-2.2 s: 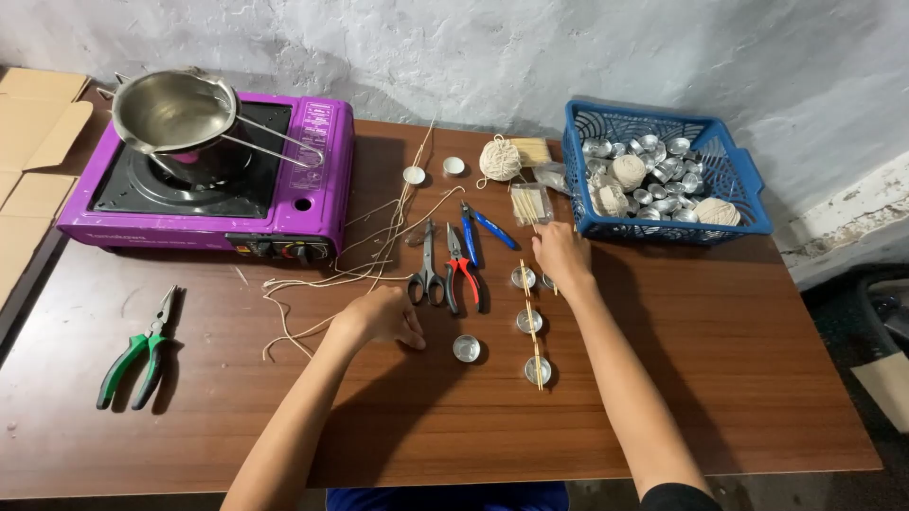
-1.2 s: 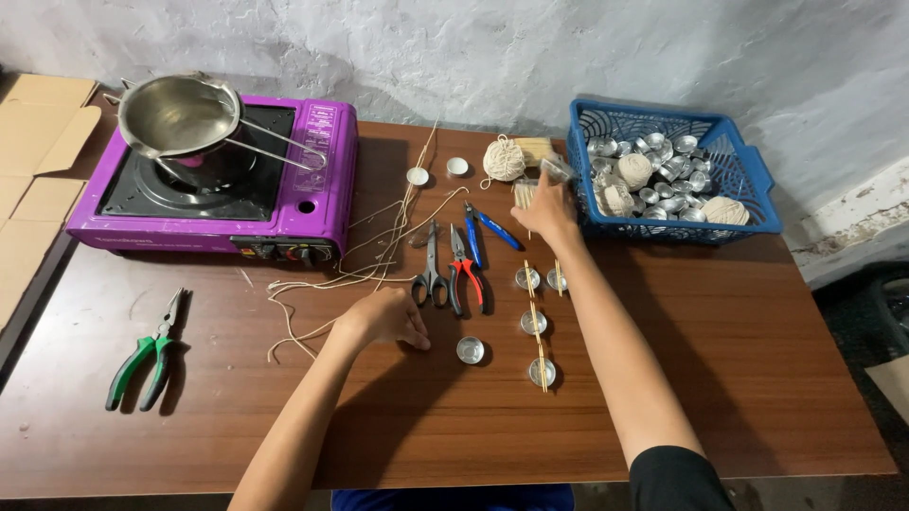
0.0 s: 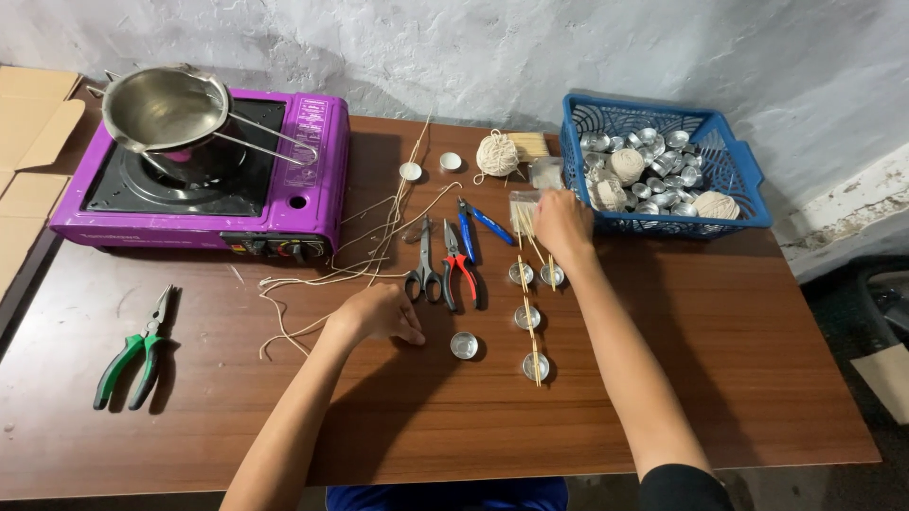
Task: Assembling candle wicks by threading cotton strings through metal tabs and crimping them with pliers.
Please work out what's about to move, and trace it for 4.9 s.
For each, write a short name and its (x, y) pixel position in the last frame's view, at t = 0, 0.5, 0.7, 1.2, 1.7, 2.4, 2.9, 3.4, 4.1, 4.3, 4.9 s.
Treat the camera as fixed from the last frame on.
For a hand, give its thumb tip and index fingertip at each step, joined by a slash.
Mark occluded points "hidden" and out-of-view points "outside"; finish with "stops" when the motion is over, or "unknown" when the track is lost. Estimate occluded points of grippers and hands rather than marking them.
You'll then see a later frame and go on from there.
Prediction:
short waxed cotton wick: hidden hidden hidden hidden hidden hidden hidden (505, 217) (470, 281) (480, 264) (462, 280)
left hand: (420, 343)/(419, 332) (420, 343)/(419, 331) (420, 343)/(419, 331) (420, 343)/(419, 332) (419, 342)/(418, 332) (420, 341)/(418, 332) (419, 342)/(418, 333) (430, 318)/(423, 308) (450, 269)/(432, 242) (460, 282)/(437, 248) (460, 280)/(436, 243)
right hand: (539, 212)/(541, 213) (540, 238)/(545, 235) (537, 233)/(540, 235) (535, 240)/(540, 237) (530, 225)/(539, 221) (536, 213)/(535, 213) (535, 221)/(543, 218) (530, 236)/(534, 231) (492, 296)/(492, 293) (487, 268)/(487, 267) (463, 294)/(462, 281)

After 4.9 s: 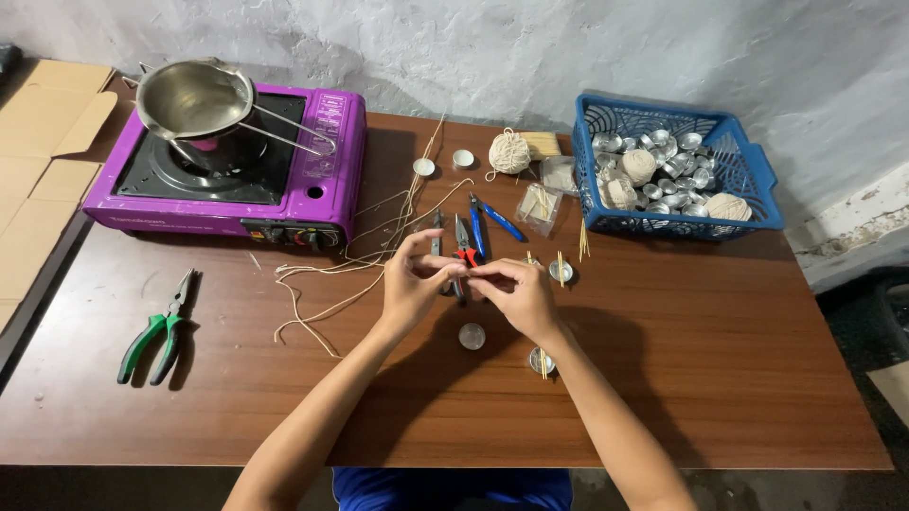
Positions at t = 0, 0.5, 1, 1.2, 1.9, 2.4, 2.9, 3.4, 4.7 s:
small metal wick tab: hidden hidden hidden hidden (447, 264) (474, 269) stops
left hand: (467, 270)/(445, 233) (432, 339)/(425, 323) (427, 344)/(431, 318) (420, 339)/(431, 317) (448, 265)/(440, 261) (475, 270)/(469, 259) (484, 276)/(483, 262) (476, 277)/(473, 256) (481, 278)/(476, 269)
right hand: (471, 284)/(470, 271) (494, 281)/(493, 273) (489, 286)/(488, 279) (486, 289)/(486, 281) (485, 288)/(485, 274) (484, 282)/(483, 266) (484, 280)/(482, 269) stops

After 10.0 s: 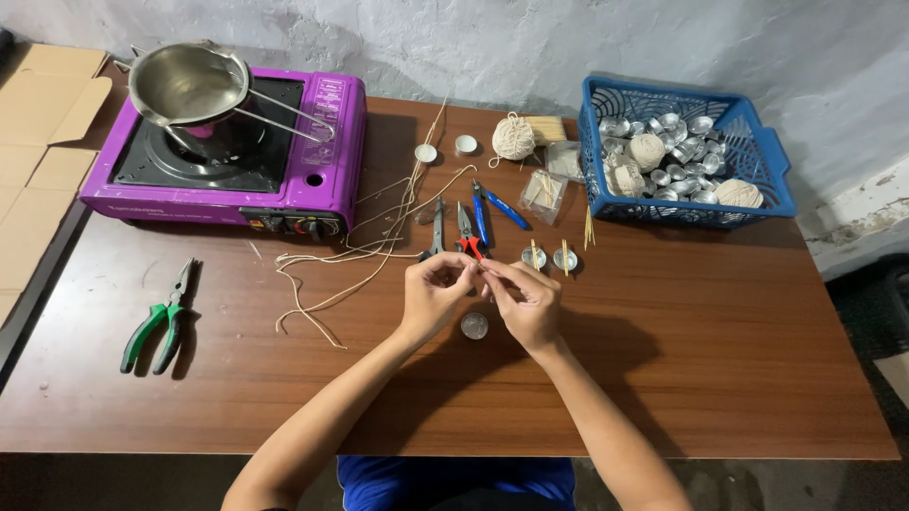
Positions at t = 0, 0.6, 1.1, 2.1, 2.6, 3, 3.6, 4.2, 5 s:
short waxed cotton wick: (481, 265) (482, 264) (481, 265) (480, 268) (481, 267) (478, 269) (478, 268) (475, 265) (445, 250)
left hand: (478, 264)/(478, 264) (481, 265)/(479, 261) (482, 267)/(479, 264) (481, 268)/(477, 262) (484, 267)/(481, 256) (481, 270)/(479, 260) (480, 261)/(478, 253) (475, 260)/(474, 255) (439, 236)/(440, 233)
right hand: (486, 270)/(482, 262) (492, 270)/(487, 257) (492, 269)/(484, 258) (483, 275)/(478, 265) (485, 275)/(480, 265) (482, 275)/(478, 264) (483, 274)/(488, 256) (484, 268)/(477, 257) (500, 244)/(508, 230)

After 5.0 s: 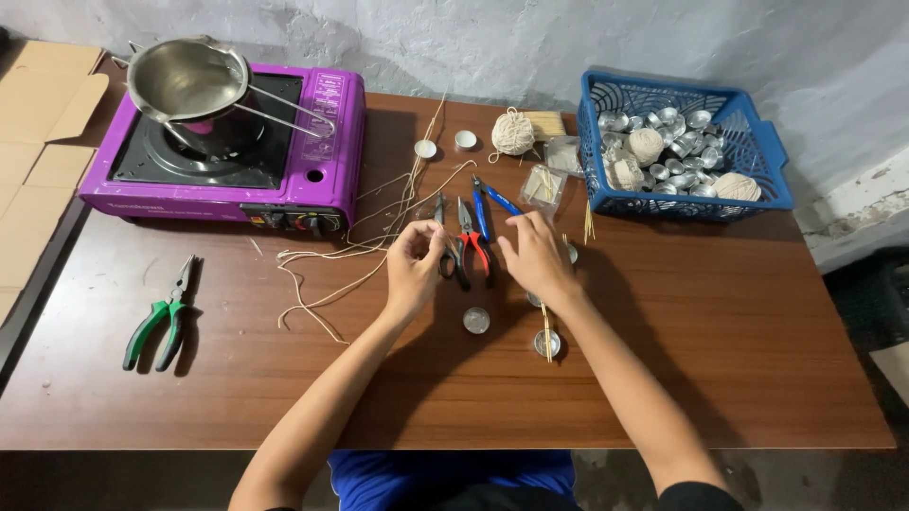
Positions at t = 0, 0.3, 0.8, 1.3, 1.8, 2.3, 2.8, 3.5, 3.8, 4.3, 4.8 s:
short waxed cotton wick: (447, 244) (453, 238) (452, 235) (456, 235) (466, 244) stops
blue-handled cutters: (489, 202) (484, 197) (496, 203) (506, 242) (491, 250) (492, 251) (488, 252) (493, 250) (491, 262) stops
left hand: (441, 230)/(441, 228) (448, 230)/(446, 221) (450, 229)/(445, 218) (457, 233)/(450, 220) (471, 241)/(462, 225) (469, 241)/(461, 225) (462, 238)/(457, 225) (456, 232)/(453, 224) (449, 228)/(451, 225) (460, 234)/(459, 227) (463, 236)/(460, 226)
right hand: (502, 239)/(509, 224) (478, 229)/(510, 209) (492, 225)/(515, 220) (499, 274)/(511, 232) (494, 274)/(503, 239) (497, 271)/(503, 241) (490, 275)/(506, 247) (484, 275)/(502, 259) (479, 283)/(485, 252) (483, 285)/(483, 242) (485, 287)/(486, 252)

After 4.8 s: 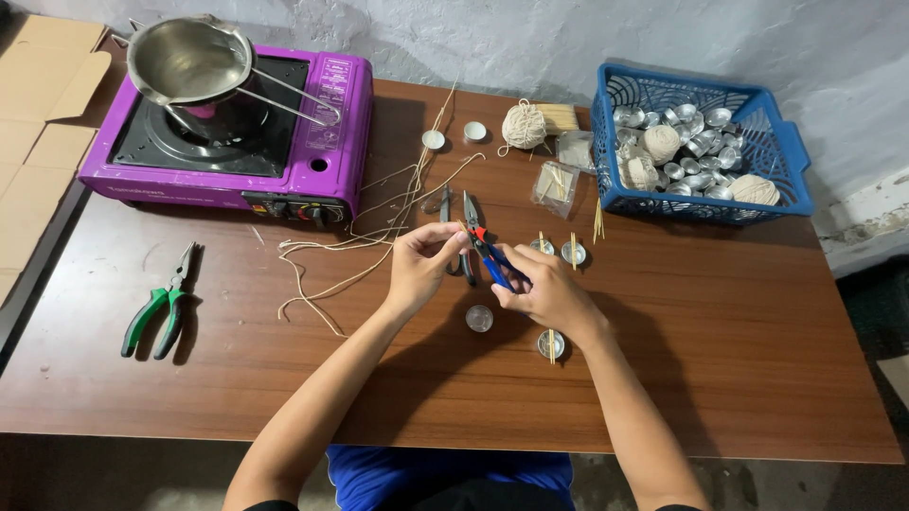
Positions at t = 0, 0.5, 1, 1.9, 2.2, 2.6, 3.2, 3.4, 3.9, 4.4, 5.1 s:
short waxed cotton wick: (469, 238) (470, 241) (464, 244) (453, 214) (455, 209) (454, 208) (452, 205) (454, 207) (459, 209) (463, 215) (469, 215)
blue-handled cutters: (496, 264) (500, 268) (510, 240) (490, 193) (499, 199) stops
red and black needle-nose pliers: (476, 233) (476, 233) (476, 233) (476, 233) (474, 232) (472, 233) (501, 242) (491, 251) (494, 253) (490, 260) (498, 260)
left hand: (470, 233)/(467, 223) (470, 235)/(468, 227) (457, 228)/(458, 226) (454, 225)/(452, 210) (451, 221)/(444, 203) (452, 222)/(446, 206) (445, 219)/(437, 205) (449, 222)/(439, 204) (453, 224)/(441, 205) (456, 226)/(446, 205) (451, 226)/(454, 218)
right hand: (491, 287)/(492, 250) (498, 287)/(499, 277) (500, 256)/(513, 256) (481, 209)/(512, 195) (458, 262)/(493, 241) (466, 262)/(484, 257) (525, 243)/(509, 247) (512, 257)/(524, 286) (494, 259)/(502, 276) (491, 265)/(492, 282) (501, 267)/(493, 275)

